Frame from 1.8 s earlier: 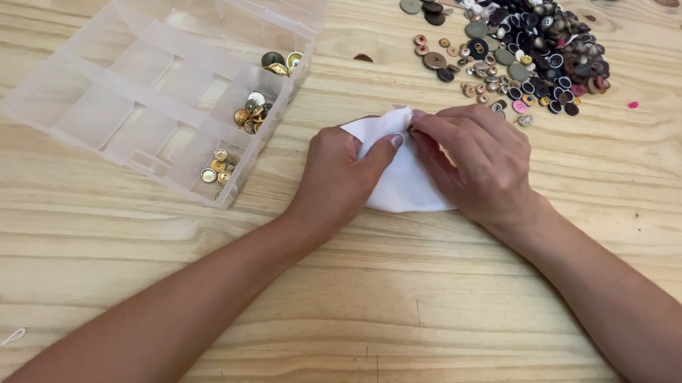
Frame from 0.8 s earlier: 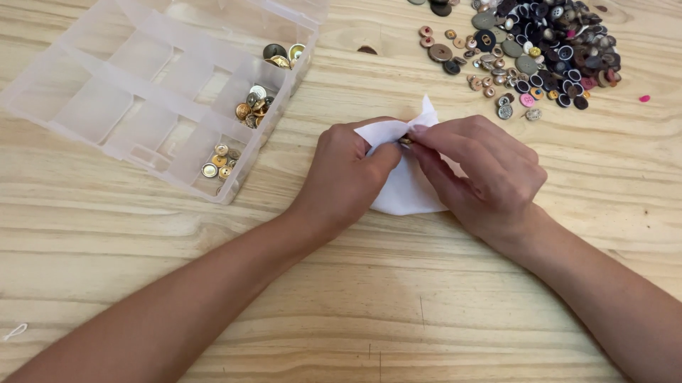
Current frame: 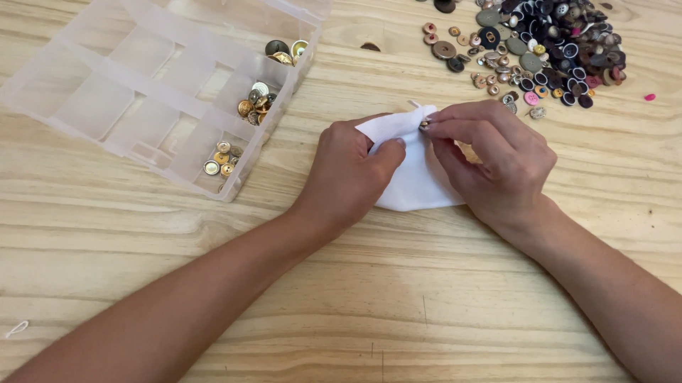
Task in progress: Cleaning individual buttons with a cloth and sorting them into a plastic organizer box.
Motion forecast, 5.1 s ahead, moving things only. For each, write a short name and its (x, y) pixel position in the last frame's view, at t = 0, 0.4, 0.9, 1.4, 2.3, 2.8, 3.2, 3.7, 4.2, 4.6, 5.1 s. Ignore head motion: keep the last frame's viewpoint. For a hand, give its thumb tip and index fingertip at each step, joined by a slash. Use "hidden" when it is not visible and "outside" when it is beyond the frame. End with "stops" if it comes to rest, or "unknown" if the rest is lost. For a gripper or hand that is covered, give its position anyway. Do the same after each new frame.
dark brass button: (424, 124) (417, 133) (417, 135) (415, 133) (414, 128) (428, 118) (407, 130) (407, 136) (409, 131) (411, 122) (418, 125)
left hand: (396, 146)/(393, 162) (396, 148)/(390, 160) (393, 142)/(372, 158) (398, 141)/(376, 157) (393, 141)/(381, 155) (396, 143)/(388, 153) (393, 143)/(372, 151) (392, 147)/(396, 159) (388, 153)/(425, 143) (388, 152)/(392, 152) (393, 153)/(421, 143)
right hand: (436, 120)/(435, 129) (428, 131)/(429, 139) (427, 134)/(426, 145) (416, 137)/(427, 137) (421, 125)/(426, 129) (433, 121)/(454, 106) (417, 125)/(424, 130) (422, 125)/(419, 127) (428, 120)/(421, 127) (421, 118)/(418, 119) (424, 115)/(425, 119)

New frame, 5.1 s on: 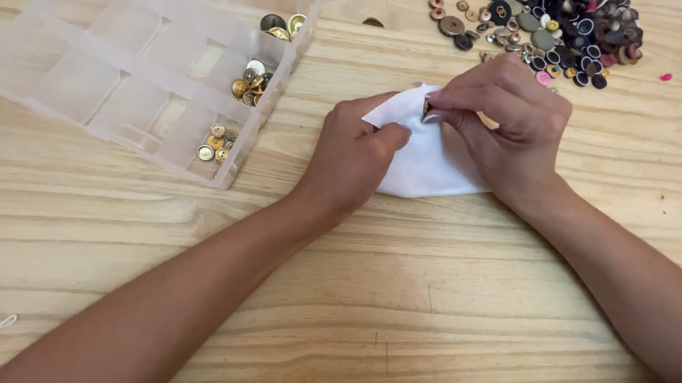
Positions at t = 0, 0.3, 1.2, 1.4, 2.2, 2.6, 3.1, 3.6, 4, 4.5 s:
white cloth: (424, 149) (420, 146) (426, 150) (429, 146) (418, 154) (439, 147) (444, 154) (446, 151) (443, 147) (436, 144)
dark brass button: (426, 106) (424, 102) (451, 86) (484, 58) (290, 71) (260, 78) stops
gold-rimmed metal button: hidden hidden hidden hidden hidden hidden hidden (474, 19) (468, 11) (459, 115)
left hand: (398, 137)/(429, 126) (398, 131)/(411, 136) (396, 133)/(422, 126) (397, 126)/(414, 107) (394, 125)/(424, 102) (401, 125)/(426, 108) (403, 145)/(429, 143) (407, 139)/(438, 131) (410, 132)/(435, 120) (417, 100)/(413, 134)
right hand: (432, 95)/(433, 100) (434, 91)/(431, 99) (460, 92)/(460, 97) (490, 70)/(483, 60) (299, 63)/(296, 74) (280, 71)/(293, 85) outside (472, 12)/outside (464, 13)/(473, 4) (475, 118)/(465, 102)

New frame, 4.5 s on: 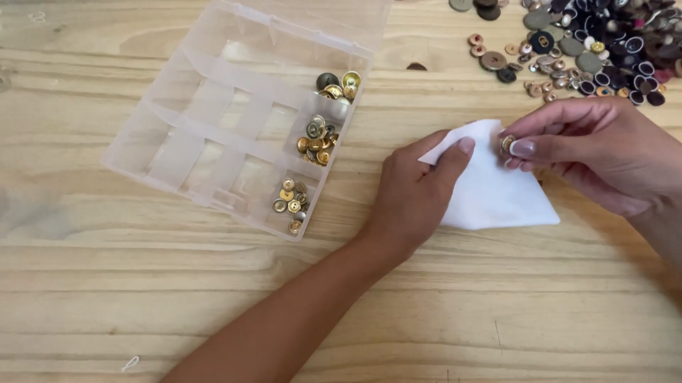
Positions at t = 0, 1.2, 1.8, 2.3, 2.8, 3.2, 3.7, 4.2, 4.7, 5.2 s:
white cloth: (492, 183) (472, 183) (526, 263) (520, 249) (489, 188) (488, 190) (488, 183) (490, 199) (489, 206) (493, 211)
gold-rimmed metal button: (508, 145) (487, 134) (484, 141) (489, 141) (492, 146) (490, 148) (491, 139) hidden hidden hidden
left hand: (470, 143)/(467, 173) (470, 140)/(483, 154) (507, 224)/(477, 240) (502, 198)/(472, 222) (475, 139)/(479, 173) (475, 141)/(486, 175) (474, 141)/(481, 161) (491, 162)/(494, 158) (495, 171)/(498, 154) (500, 170)/(486, 162)
right hand: (526, 148)/(514, 132) (490, 184)/(485, 147) (501, 129)/(502, 112) (487, 143)/(501, 137) (493, 147)/(508, 133) (487, 151)/(508, 140) (484, 144)/(508, 135) (501, 168)/(495, 123) (499, 178)/(494, 138) (506, 180)/(491, 140)

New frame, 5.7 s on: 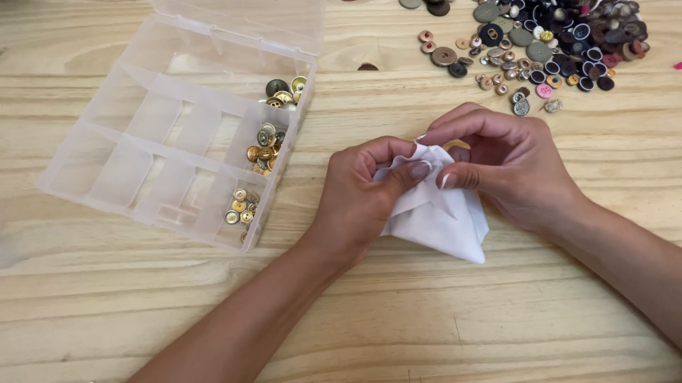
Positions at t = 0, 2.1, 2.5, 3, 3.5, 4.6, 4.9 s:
white cloth: (435, 211) (420, 181) (415, 183) (429, 206) (443, 185) (459, 195) (460, 197)
gold-rimmed metal button: hidden (367, 111) (287, 129) hidden hidden hidden hidden
left hand: (428, 166)/(424, 156) (419, 140)/(427, 129) (424, 148)/(428, 149) (418, 153)/(424, 147) (436, 185)/(425, 138) (446, 190)/(449, 183) (449, 190)/(453, 191)
right hand: (440, 183)/(432, 140) (379, 103)/(367, 106) (290, 122)/(289, 113) (278, 132)/(279, 127) (510, 50)/(510, 53) (496, 71)/(497, 25) (495, 43)/(471, 36)

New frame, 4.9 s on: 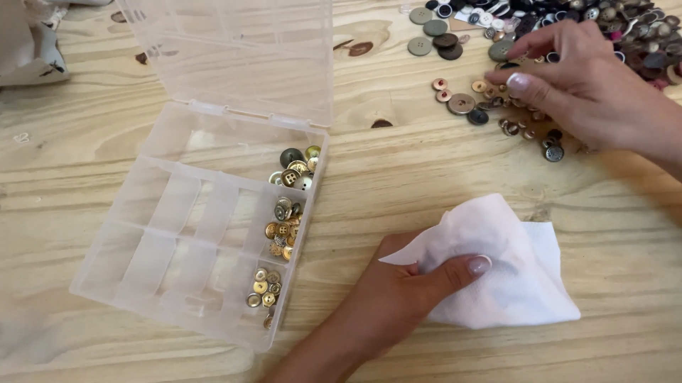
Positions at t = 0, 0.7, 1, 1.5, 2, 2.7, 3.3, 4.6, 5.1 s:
white cloth: (496, 266) (498, 265) (496, 265) (496, 266) (473, 239) (449, 220) (465, 260) (468, 269) (469, 266)
small gold button: hidden hidden (484, 95) (487, 96) (484, 95) (445, 186) (455, 219) hidden hidden
left hand: (483, 262)/(487, 255) (481, 261)/(484, 245) (480, 260)/(477, 249) (482, 260)/(476, 237) (450, 227)/(456, 214) (394, 196)/(417, 185) (450, 230)/(447, 209) (449, 222)/(458, 226) (448, 216)/(439, 254)
right hand: (517, 82)/(490, 74) (499, 82)/(493, 68) (494, 87)/(493, 77) (495, 90)/(496, 91) (490, 93)/(486, 88) (455, 190)/(442, 176) (456, 227)/(411, 195) (478, 260)/(422, 225) (478, 250)/(426, 220)

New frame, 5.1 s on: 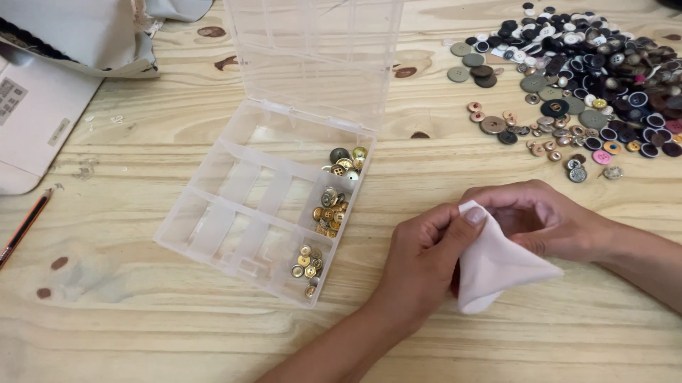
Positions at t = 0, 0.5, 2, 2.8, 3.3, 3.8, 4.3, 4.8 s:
white cloth: (496, 261) (501, 265) (485, 241) (479, 247) (479, 248) (490, 249) (497, 259) (488, 248)
small gold button: hidden hidden hidden (466, 198) (477, 199) (364, 169) (330, 203) hidden
left hand: (480, 213)/(468, 247) (492, 222)/(485, 237) (453, 227)/(448, 244) (454, 200)/(462, 219) (465, 212)/(460, 235) (472, 220)/(467, 240) (463, 247)/(477, 231) (471, 222)/(470, 246)
right hand: (505, 246)/(457, 219) (520, 244)/(457, 229) (472, 214)/(486, 199) (486, 202)/(482, 188) (483, 204)/(483, 195) (374, 168)/(366, 157) (336, 201)/(331, 201) (376, 131)/(363, 131)

